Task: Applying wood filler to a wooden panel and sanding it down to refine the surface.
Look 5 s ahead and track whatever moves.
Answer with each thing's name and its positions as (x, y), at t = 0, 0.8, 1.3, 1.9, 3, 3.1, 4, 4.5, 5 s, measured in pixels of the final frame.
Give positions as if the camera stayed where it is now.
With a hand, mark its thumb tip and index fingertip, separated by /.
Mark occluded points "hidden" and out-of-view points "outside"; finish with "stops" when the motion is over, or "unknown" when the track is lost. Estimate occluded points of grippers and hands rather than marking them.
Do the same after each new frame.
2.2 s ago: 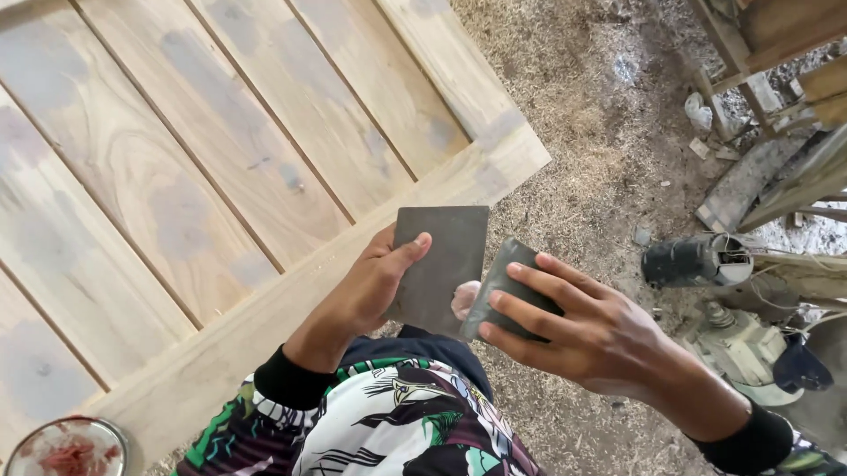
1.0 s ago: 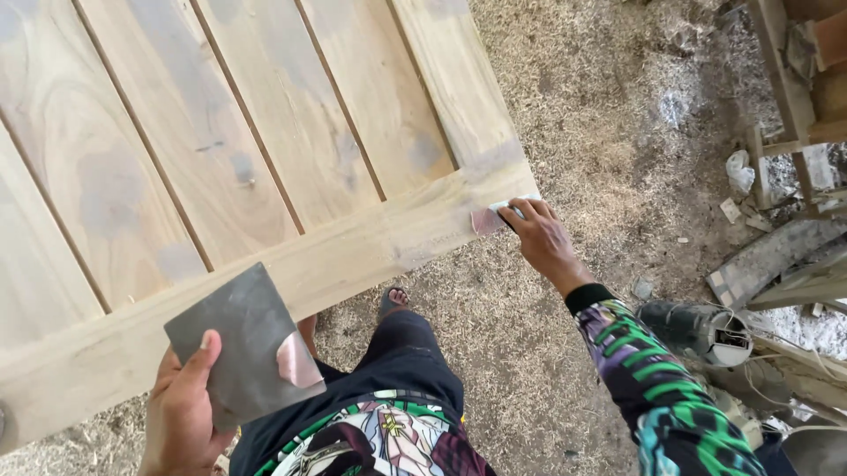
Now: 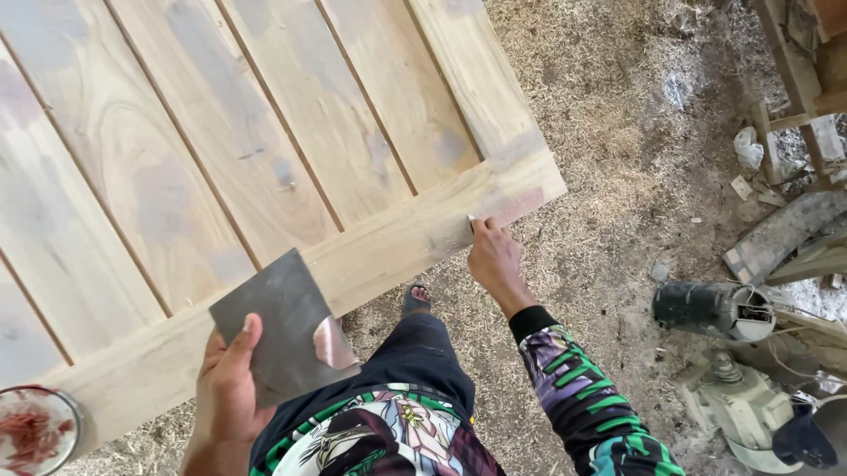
large gray metal putty plate: (283, 327) (241, 308) (250, 308) (220, 331) (56, 369) (97, 394) outside outside outside
small gray-green scraper: (472, 223) (497, 216) (382, 273) (464, 253) (299, 330) (279, 322) (227, 355) (285, 333) (286, 315)
left hand: (249, 318)/(264, 303) (206, 293)/(229, 274) (212, 295)/(235, 277) (183, 314)/(205, 292) outside/(23, 342) (31, 412)/(54, 378) outside outside outside
right hand: (484, 250)/(481, 224) (504, 235)/(495, 216) (389, 294)/(388, 272) (470, 267)/(460, 253) (303, 361)/(285, 334) (281, 364)/(260, 332) (234, 379)/(234, 351) (300, 354)/(268, 334) (294, 329)/(293, 307)

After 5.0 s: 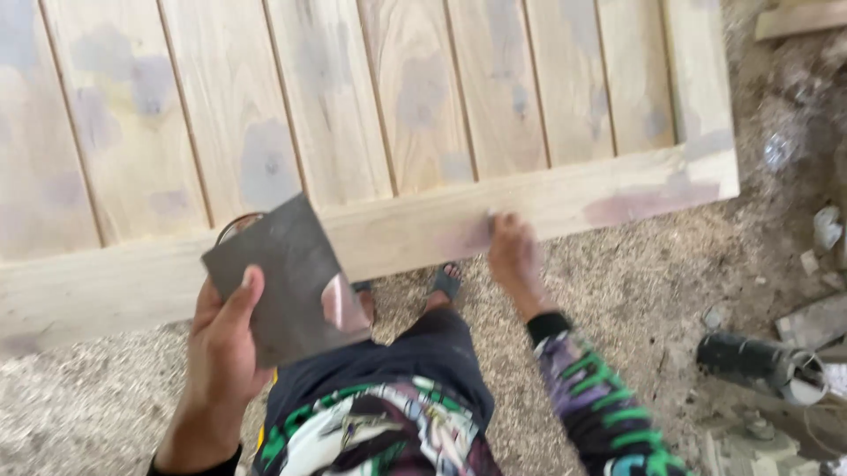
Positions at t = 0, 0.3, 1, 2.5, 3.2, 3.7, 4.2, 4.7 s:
large gray metal putty plate: (286, 280) (293, 279) (281, 274) (304, 290) (281, 293) (275, 301) (92, 343) outside
small gray-green scraper: (494, 221) (423, 249) (514, 187) (479, 202) (566, 209) (438, 235) (387, 256) (420, 227)
left hand: (246, 265)/(258, 238) (259, 273)/(274, 253) (245, 273)/(256, 249) (266, 283)/(271, 254) (238, 282)/(255, 258) (236, 293)/(250, 265) (19, 367)/(34, 316) outside
right hand: (502, 234)/(500, 216) (435, 270)/(432, 249) (511, 199)/(501, 181) (485, 223)/(489, 201) (568, 219)/(565, 210) (441, 251)/(444, 241) (404, 275)/(386, 255) (420, 243)/(422, 235)

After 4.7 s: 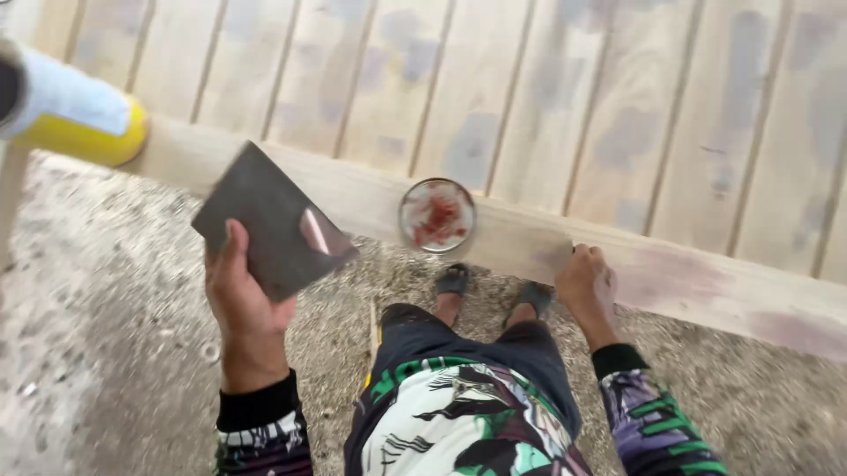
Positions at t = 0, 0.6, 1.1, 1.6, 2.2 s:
large gray metal putty plate: (271, 222) (376, 310) (451, 294) (495, 263) (413, 213)
small gray-green scraper: (576, 249) (487, 281) (516, 318) (576, 280) (671, 248)
left hand: (226, 221)/(225, 192) (336, 294)/(357, 272) (429, 272)/(444, 249) (479, 238)/(493, 225) (392, 195)/(401, 180)
right hand: (570, 262)/(573, 257) (496, 276)/(475, 251) (558, 372)/(504, 358) (597, 350)/(550, 328) (676, 273)/(644, 263)

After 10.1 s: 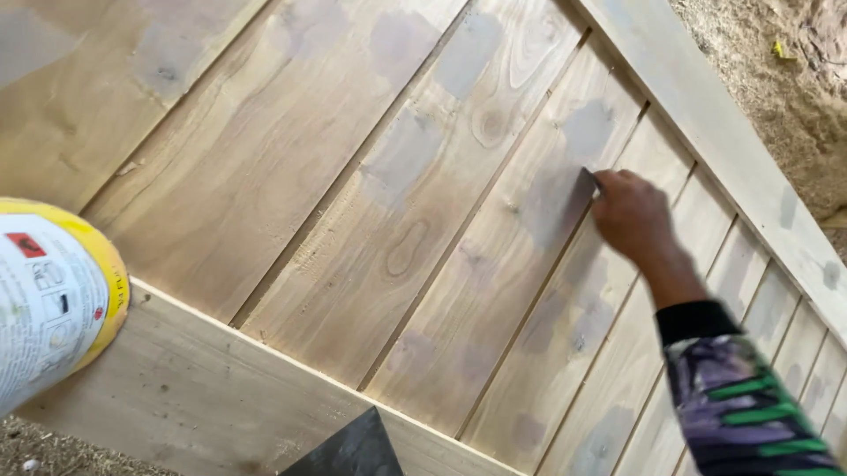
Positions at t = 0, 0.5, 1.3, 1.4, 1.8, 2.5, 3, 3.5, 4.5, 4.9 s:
large gray metal putty plate: hidden hidden (414, 386) (383, 392) (311, 452) (316, 457) (306, 455) (306, 452) (301, 458) (297, 456)
small gray-green scraper: (584, 189) (527, 317) (514, 391) (516, 383) (437, 264) (347, 264) (283, 264) (323, 260) (318, 250) (356, 303)
right hand: (603, 202)/(595, 188) (543, 330)/(527, 305) (528, 453)/(492, 444) (528, 441)/(493, 428) (468, 288)/(419, 284) (337, 248)/(290, 248) (332, 275)/(287, 261) (355, 293)/(310, 281) (347, 274)/(305, 268) (387, 324)/(342, 313)

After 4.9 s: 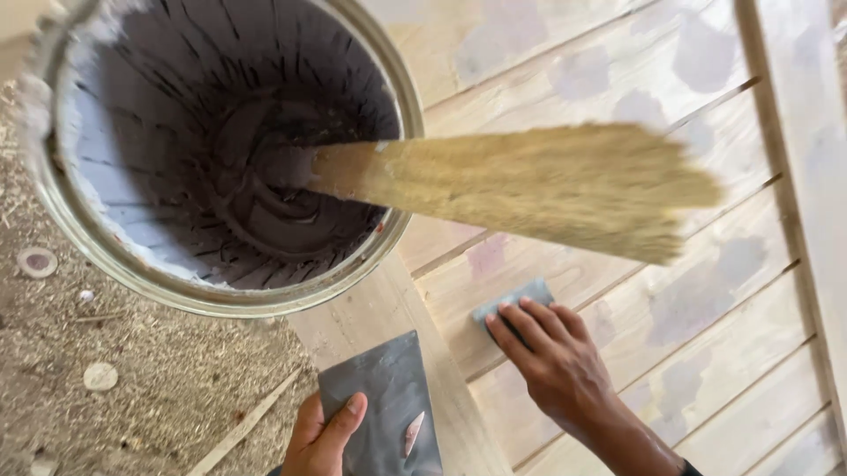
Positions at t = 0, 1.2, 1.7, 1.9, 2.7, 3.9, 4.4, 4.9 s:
large gray metal putty plate: (380, 409) (373, 416) (379, 410) (383, 404) (398, 404) (479, 313) (517, 341) outside
small gray-green scraper: (511, 307) (480, 225) (489, 234) (485, 233) (469, 230) (597, 300) (604, 390) outside
left hand: (356, 398)/(361, 378) (346, 421)/(354, 390) (354, 410)/(365, 386) (358, 407)/(364, 381) (374, 402)/(384, 367) (463, 288)/(475, 274) (509, 320)/(528, 314) (550, 435)/(545, 405)
right hand: (529, 337)/(497, 309) (561, 228)/(525, 228) (596, 222)/(574, 226) (597, 227)/(574, 228) (517, 204)/(495, 196) (622, 341)/(582, 313) (597, 460)/(572, 427) outside

